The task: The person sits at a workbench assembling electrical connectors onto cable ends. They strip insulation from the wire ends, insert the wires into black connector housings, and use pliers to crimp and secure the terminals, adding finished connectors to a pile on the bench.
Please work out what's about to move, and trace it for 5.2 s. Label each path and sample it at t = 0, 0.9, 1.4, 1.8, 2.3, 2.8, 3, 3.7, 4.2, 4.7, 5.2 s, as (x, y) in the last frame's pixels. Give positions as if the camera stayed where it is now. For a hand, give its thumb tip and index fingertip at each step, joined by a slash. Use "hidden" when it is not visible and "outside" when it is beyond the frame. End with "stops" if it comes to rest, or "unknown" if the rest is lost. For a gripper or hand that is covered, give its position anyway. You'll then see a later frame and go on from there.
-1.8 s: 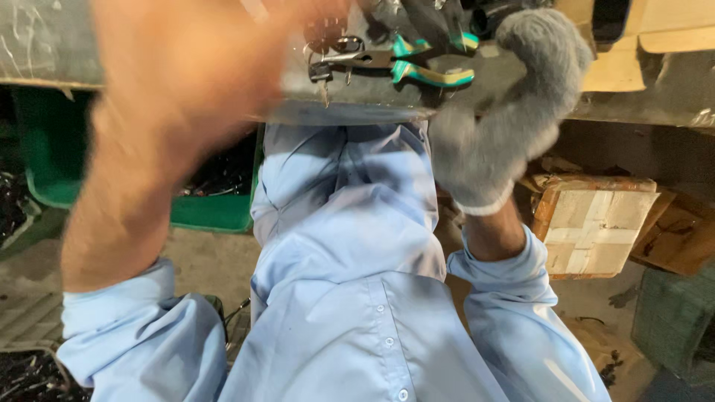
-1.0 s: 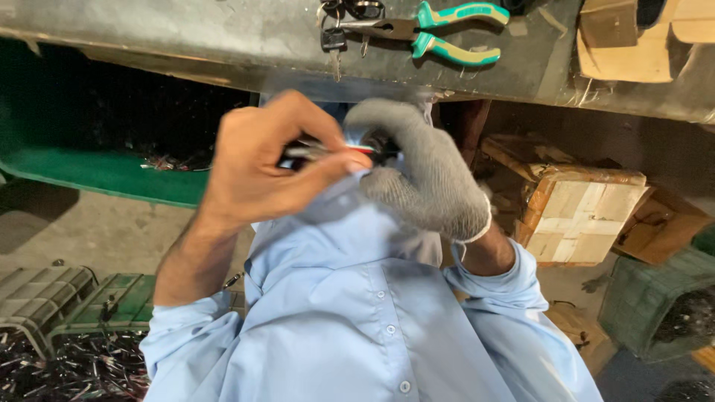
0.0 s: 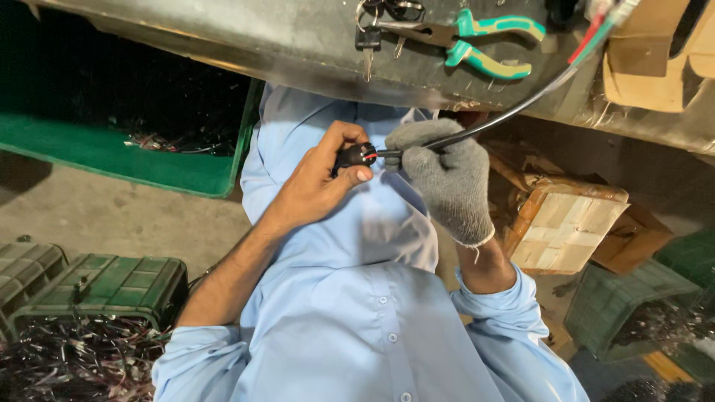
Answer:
green and yellow long-nose pliers: (458, 38) (458, 38) (458, 38) (458, 38) (466, 154) (439, 142) (386, 161) (395, 159) (388, 166) (387, 166) (384, 161)
black key switch with cable: (458, 136) (467, 129) (451, 111) (452, 104) (430, 102) (434, 114) (430, 119) (421, 102) (414, 98) (413, 95) (414, 92)
left hand: (373, 175)/(361, 145) (371, 167)/(373, 141) (376, 161)/(378, 134) (380, 157)/(378, 135) (377, 169)/(356, 117) (369, 174)/(359, 137) (370, 179)/(355, 138) (366, 164)/(345, 129) (365, 162)/(341, 126) (363, 155)/(346, 120) (358, 147)/(350, 113)
right hand: (415, 152)/(404, 140) (380, 163)/(394, 143) (386, 154)/(393, 132) (394, 145)/(399, 127) (416, 130)/(444, 109) (402, 130)/(393, 129) (371, 159)/(379, 136) (376, 170)/(387, 150) (370, 176)/(379, 156) (368, 175)/(381, 158) (361, 168)/(378, 152)

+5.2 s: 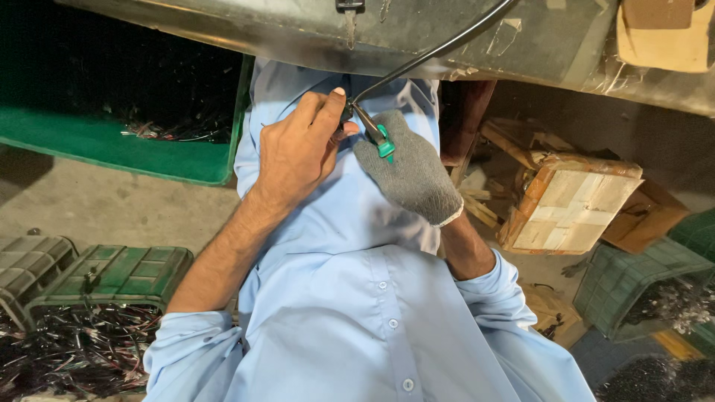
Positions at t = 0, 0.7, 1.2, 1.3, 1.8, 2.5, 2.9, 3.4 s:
green and yellow long-nose pliers: (381, 141) (378, 137) (370, 124) (369, 125) (389, 130) (438, 1) outside outside
black key switch with cable: (411, 65) (412, 68) (411, 58) (413, 65) (434, 67) hidden hidden hidden
left hand: (354, 127)/(344, 89) (349, 117)/(342, 87) (353, 110)/(337, 73) (355, 118)/(337, 76) (373, 130)/(355, 95) (186, 23)/outside unknown
right hand: (358, 149)/(376, 132) (356, 142)/(376, 131) (350, 134)/(365, 108) (348, 133)/(360, 108) (368, 140)/(375, 112) (400, 16)/outside (400, 9)/outside (554, 49)/(572, 29)

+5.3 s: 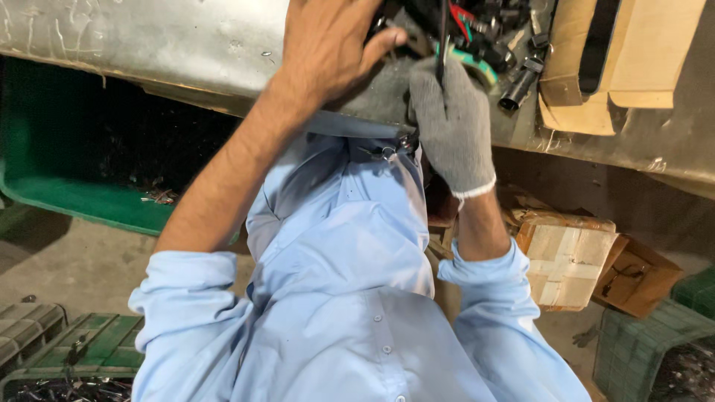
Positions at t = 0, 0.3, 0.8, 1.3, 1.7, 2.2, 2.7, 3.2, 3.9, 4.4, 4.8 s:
green and yellow long-nose pliers: (438, 51) (438, 51) (438, 51) (438, 51) (438, 51) (438, 51) (438, 51) (416, 120) (424, 160) (383, 181) (378, 173)
black key switch with cable: (441, 67) (466, 74) (453, 145) (456, 153) (446, 156) (416, 148) (404, 114) (393, 92) (412, 136) (402, 139) (403, 146)
right hand: (422, 76)/(421, 73) (449, 89)/(430, 103) (408, 154)/(402, 145) (368, 190)/(384, 172) (373, 195)/(376, 182) (363, 193)/(369, 178) (403, 139)/(425, 105) (382, 135)/(421, 95) (397, 153)/(387, 148) (364, 183)/(369, 166) (367, 180)/(363, 151)

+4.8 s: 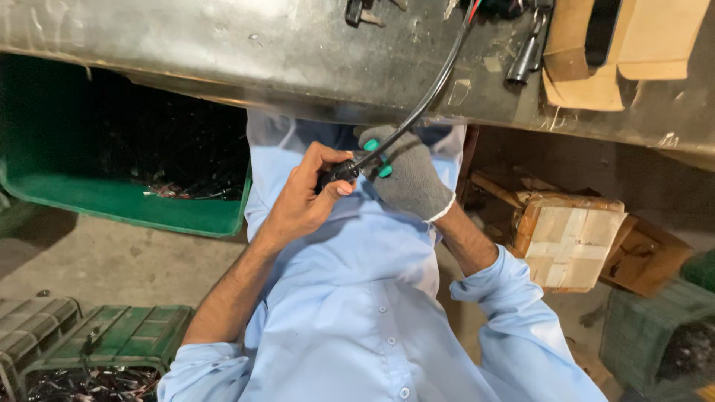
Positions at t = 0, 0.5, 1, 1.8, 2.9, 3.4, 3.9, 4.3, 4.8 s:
green and yellow long-nose pliers: (377, 159) (372, 157) (374, 163) (374, 180) (355, 166) (365, 170) (368, 180) (368, 171) (366, 170)
black key switch with cable: (402, 130) (407, 130) (404, 128) (382, 110) (376, 87) (383, 93) (378, 103) (368, 90) (338, 99)
left hand: (353, 185)/(345, 161) (354, 188)/(343, 163) (350, 182)/(345, 163) (350, 173)/(330, 147) (338, 150)/(323, 124) (329, 138)/(334, 140) (350, 166)/(327, 148) (317, 144)/(323, 154) (337, 156)/(319, 143)
right hand: (367, 166)/(361, 137) (357, 166)/(354, 130) (367, 163)/(359, 143) (357, 193)/(372, 172) (335, 170)/(350, 157) (341, 178)/(351, 157) (352, 195)/(359, 188) (348, 183)/(355, 160) (346, 186)/(356, 158)

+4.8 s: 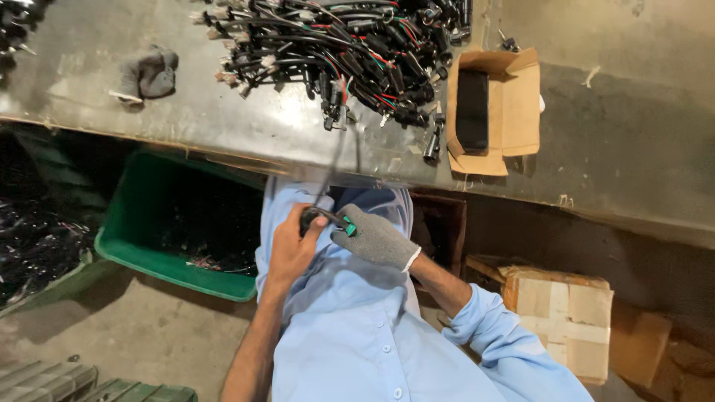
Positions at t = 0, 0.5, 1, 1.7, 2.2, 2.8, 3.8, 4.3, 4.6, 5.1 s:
green and yellow long-nose pliers: (345, 224) (366, 153) (377, 153) stops
black key switch with cable: hidden hidden (329, 33) (353, 113) (403, 165) (326, 211) (305, 187) (390, 178) (392, 188) (392, 188)
left hand: (324, 213)/(314, 207) (237, 212)/(199, 206) (356, 55)/(363, 31) (339, 128)/(342, 104) (342, 181)/(347, 168) (348, 224)/(346, 220) (230, 160)/(227, 156) (346, 212)/(350, 207) (341, 207)/(348, 205) (349, 212)/(361, 202)
right hand: (332, 237)/(342, 219) (351, 163)/(370, 141) (357, 157)/(375, 138) (361, 133)/(349, 134) (395, 162)/(383, 164) (331, 230)/(327, 221) (353, 208)/(350, 198) (359, 201)/(358, 194) (353, 212)/(350, 200) (353, 220)/(357, 208)

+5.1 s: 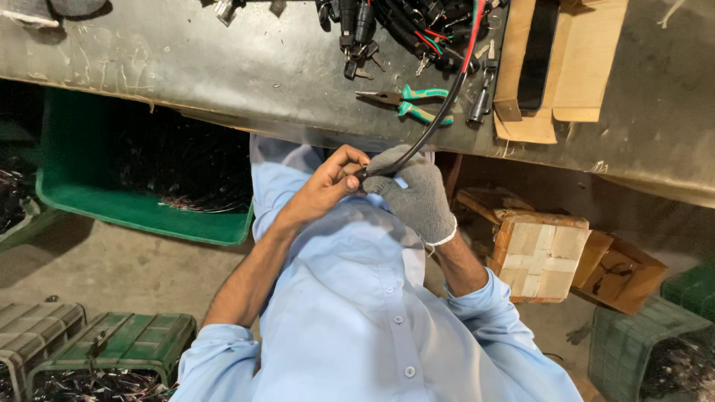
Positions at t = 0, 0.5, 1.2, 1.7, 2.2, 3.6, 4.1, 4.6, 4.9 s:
green and yellow long-nose pliers: (406, 102) (406, 102) (402, 101) (373, 177) (371, 177) (373, 187) (372, 187) (369, 185) (366, 180)
black key switch with cable: (416, 147) (413, 138) (389, 113) (388, 128) (393, 136) (383, 124) (381, 125) (381, 124) (381, 117)
left hand: (367, 177)/(377, 161) (380, 170)/(383, 155) (342, 146)/(347, 140) (351, 182)/(340, 159) (349, 187)/(341, 170) (355, 179)/(337, 155) (351, 176)/(336, 153) (353, 175)/(340, 146) (351, 170)/(336, 140)
right hand: (368, 183)/(373, 169) (370, 170)/(378, 150) (378, 144)/(415, 109) (355, 180)/(362, 170) (356, 181)/(353, 157) (361, 202)/(371, 182) (357, 202)/(372, 187) (353, 192)/(369, 183) (351, 188)/(366, 174)

